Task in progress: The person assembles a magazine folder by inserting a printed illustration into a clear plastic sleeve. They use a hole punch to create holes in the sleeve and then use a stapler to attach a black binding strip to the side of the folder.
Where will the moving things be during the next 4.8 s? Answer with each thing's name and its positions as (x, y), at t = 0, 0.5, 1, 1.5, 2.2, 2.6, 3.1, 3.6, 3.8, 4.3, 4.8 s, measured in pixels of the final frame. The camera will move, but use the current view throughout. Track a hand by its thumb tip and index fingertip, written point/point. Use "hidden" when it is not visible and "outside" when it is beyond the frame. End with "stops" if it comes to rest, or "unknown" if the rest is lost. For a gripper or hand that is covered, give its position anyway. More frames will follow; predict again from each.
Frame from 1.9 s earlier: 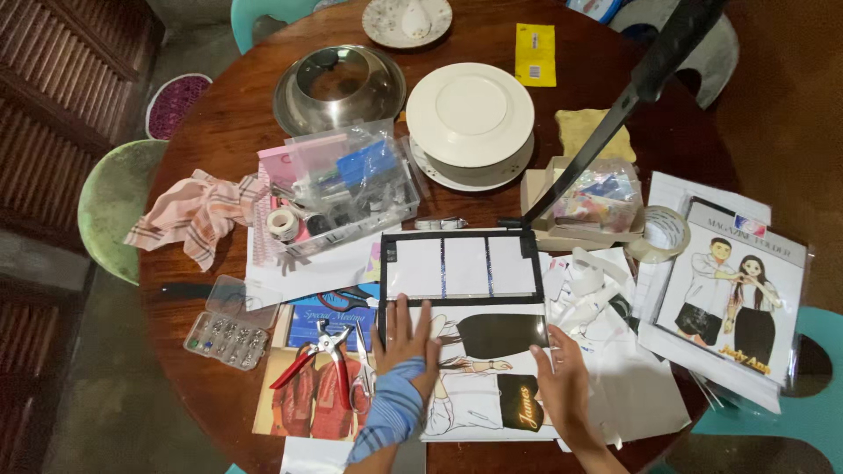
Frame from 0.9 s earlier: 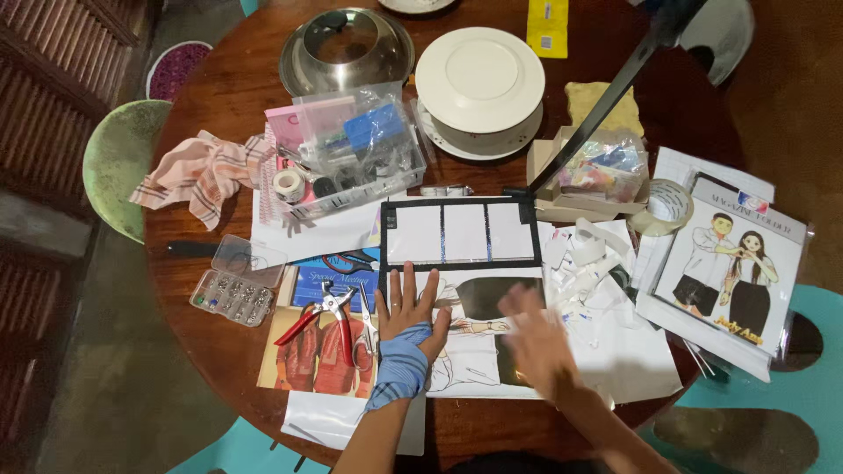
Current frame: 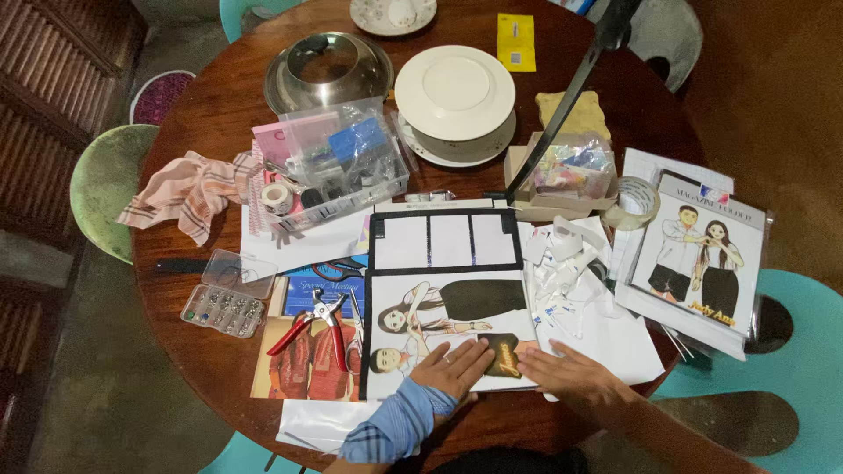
black-trimmed illustrated magazine folder (James): (448, 305) (455, 305) (449, 301) (448, 292) (451, 284) (447, 303) (452, 305) (438, 321) (431, 321) (432, 312) (431, 320)
left hand: (471, 396)/(488, 351) (377, 289)/(360, 277) (357, 275)/(358, 272) (361, 266)/(363, 256) (370, 254)/(373, 247) (373, 261)/(366, 254) (375, 273)/(373, 261) (369, 271)/(369, 261) (366, 270)/(365, 259) (371, 266)/(364, 274) (374, 301)/(384, 289)
right hand: (555, 393)/(522, 364) (521, 275)/(530, 280) (522, 268)/(514, 269) (523, 256)/(510, 257) (513, 252)/(514, 242) (505, 276)/(511, 255) (509, 277)/(519, 255) (428, 290)/(436, 244) (366, 279)/(380, 250) (373, 270)/(381, 256) (373, 267)/(381, 272)

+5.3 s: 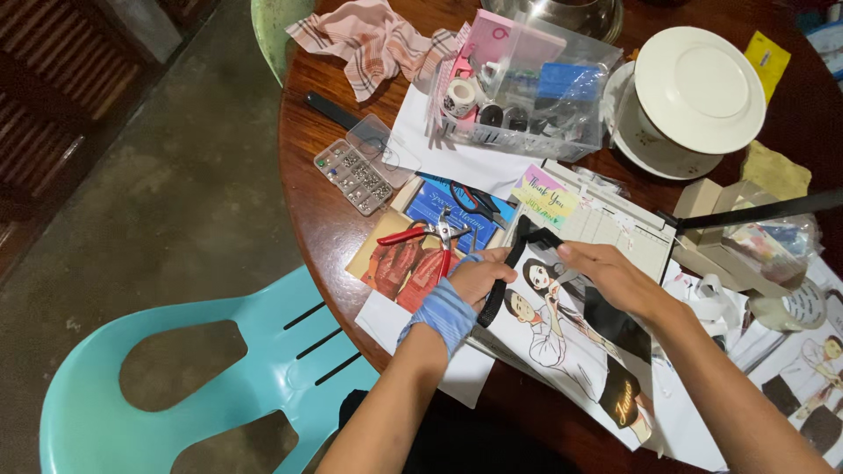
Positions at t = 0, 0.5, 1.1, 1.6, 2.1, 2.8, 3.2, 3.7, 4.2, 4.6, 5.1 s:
left hand: (514, 276)/(529, 258) (518, 274)/(534, 255) (526, 267)/(535, 249) (531, 263)/(544, 247) (526, 267)/(538, 253) (593, 362)/(615, 297) (621, 327)/(622, 309) (642, 341)/(653, 326) (626, 342)/(632, 336) (616, 336)/(620, 331) (610, 380)/(636, 344)
right hand: (564, 249)/(558, 271) (558, 258)/(545, 247) (557, 266)/(546, 247) (555, 268)/(542, 249) (543, 285)/(534, 255) (699, 378)/(719, 363) (643, 353)/(653, 340) (636, 384)/(662, 337) (630, 381)/(675, 329) stops

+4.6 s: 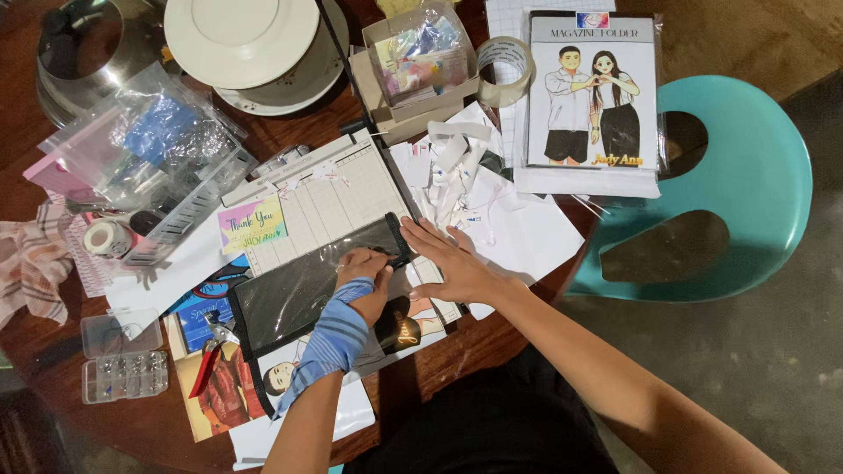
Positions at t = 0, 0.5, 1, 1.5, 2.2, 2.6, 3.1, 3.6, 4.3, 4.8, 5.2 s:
black-trimmed illustrated magazine folder (James): (335, 312) (335, 314) (336, 317) (362, 334) (327, 330) (328, 348) (336, 339) (332, 341) (343, 304) (333, 328) (336, 345)
left hand: (386, 270)/(388, 261) (405, 310)/(399, 263) (413, 323)/(396, 280) (334, 376)/(316, 349) (382, 364)/(335, 316) (364, 364)/(334, 335) (286, 387)/(263, 377) (280, 378)/(251, 351) (250, 321)/(247, 316) (262, 380)/(244, 362) (264, 397)/(248, 395)
right hand: (413, 298)/(404, 230) (410, 300)/(401, 232) (417, 301)/(406, 234) (433, 340)/(412, 296) (400, 283)/(404, 282) (387, 302)/(376, 279) (274, 358)/(264, 327) (271, 294)/(279, 294) (314, 210)/(314, 165) (423, 326)/(433, 312) (414, 291)/(390, 297)

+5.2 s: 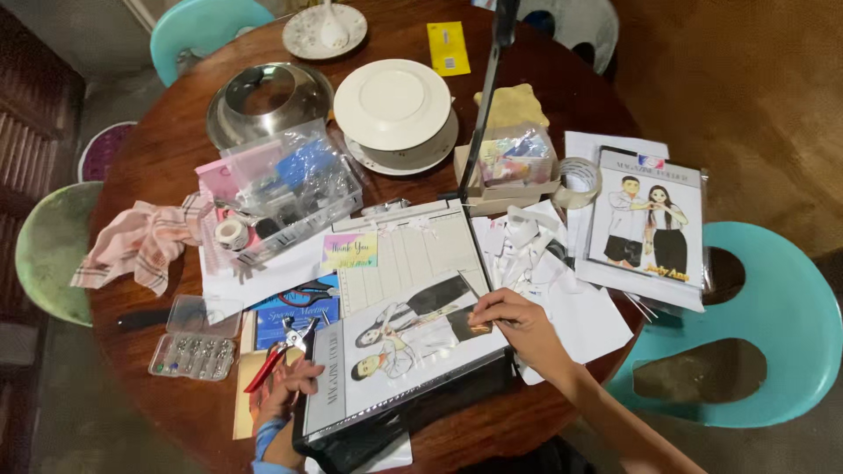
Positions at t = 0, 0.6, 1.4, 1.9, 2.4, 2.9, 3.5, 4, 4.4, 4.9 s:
black-trimmed illustrated magazine folder (James): (406, 362) (389, 405) (409, 371) (566, 393) (509, 378) (476, 373) (449, 371) (471, 345) (468, 356) (461, 361)
small silver scissors: hidden hidden hidden (296, 345) (296, 345) (328, 347) (337, 381) (319, 375) (322, 313) (336, 307)
left hand: (320, 401)/(308, 394) (310, 420)/(303, 405) (360, 427)/(359, 418) (438, 434)/(453, 402) (380, 411)/(384, 389) (336, 362)/(328, 365) (329, 398)/(322, 375) (327, 392)/(316, 362) (347, 318)/(344, 284) (357, 323)/(353, 288)
right hand: (490, 325)/(472, 323) (503, 348)/(468, 339) (441, 288)/(441, 288) (544, 294)/(547, 297) (578, 302)/(573, 308) (538, 319)/(544, 292) (489, 295)/(489, 277) (448, 244)/(438, 231) (427, 261)/(421, 255) (417, 267)/(411, 259)

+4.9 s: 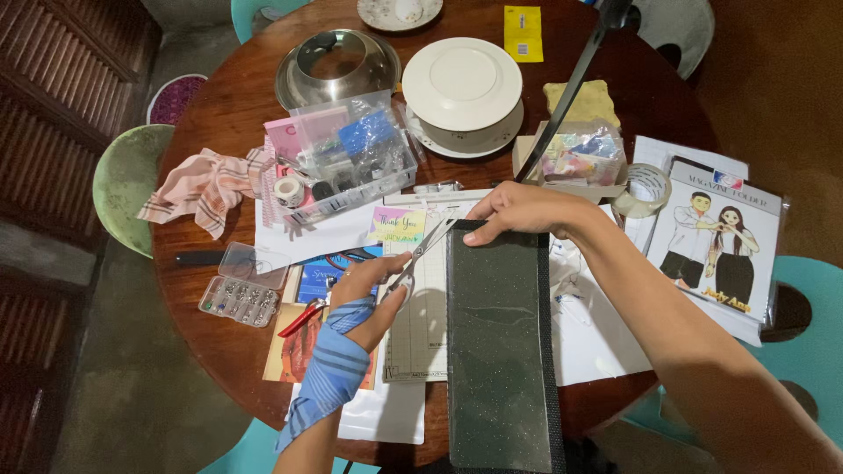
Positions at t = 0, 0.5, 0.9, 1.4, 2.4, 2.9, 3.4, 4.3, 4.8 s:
small silver scissors: (414, 259) (412, 262) (398, 255) (407, 260) (396, 277) (412, 199) (397, 227) (405, 289) (419, 294)
left hand: (402, 292)/(404, 257) (403, 293)/(406, 262) (393, 290)/(394, 250) (406, 288)/(409, 252) (391, 315)/(396, 281) (436, 228)/(416, 195) (425, 257)/(405, 220) (407, 327)/(412, 294) (424, 340)/(424, 302)

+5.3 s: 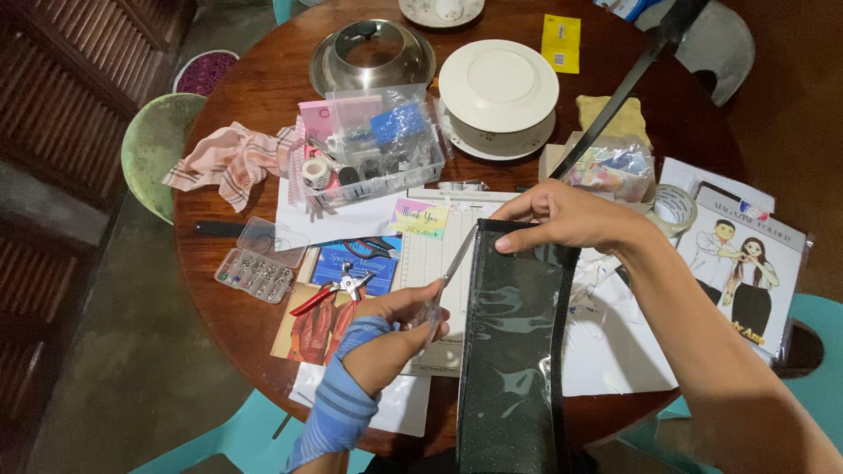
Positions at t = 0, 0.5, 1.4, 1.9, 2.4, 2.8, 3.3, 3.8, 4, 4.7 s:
black-trimmed illustrated magazine folder (James): (516, 345) (511, 345) (564, 342) (466, 357) (474, 341) (469, 359) (430, 321) (485, 335) (483, 335) (479, 349)
small silver scissors: (444, 282) (453, 191) (300, 325) stops
left hand: (441, 324)/(443, 287) (478, 226)/(456, 189) (388, 310)/(392, 316) (388, 371)/(373, 336) (388, 323)/(384, 324) (379, 352)/(373, 340) (354, 339)/(349, 311) (405, 366)/(427, 348) (386, 370)/(418, 343) (389, 419)/(370, 429)
right hand: (501, 251)/(484, 235) (497, 248)/(484, 226) (654, 335)/(644, 316) (535, 341)/(527, 317) (527, 367)/(558, 311) (541, 358)/(550, 314) (519, 274)/(513, 250) (569, 346)/(545, 333) (579, 350)/(565, 324) (556, 434)/(563, 435)

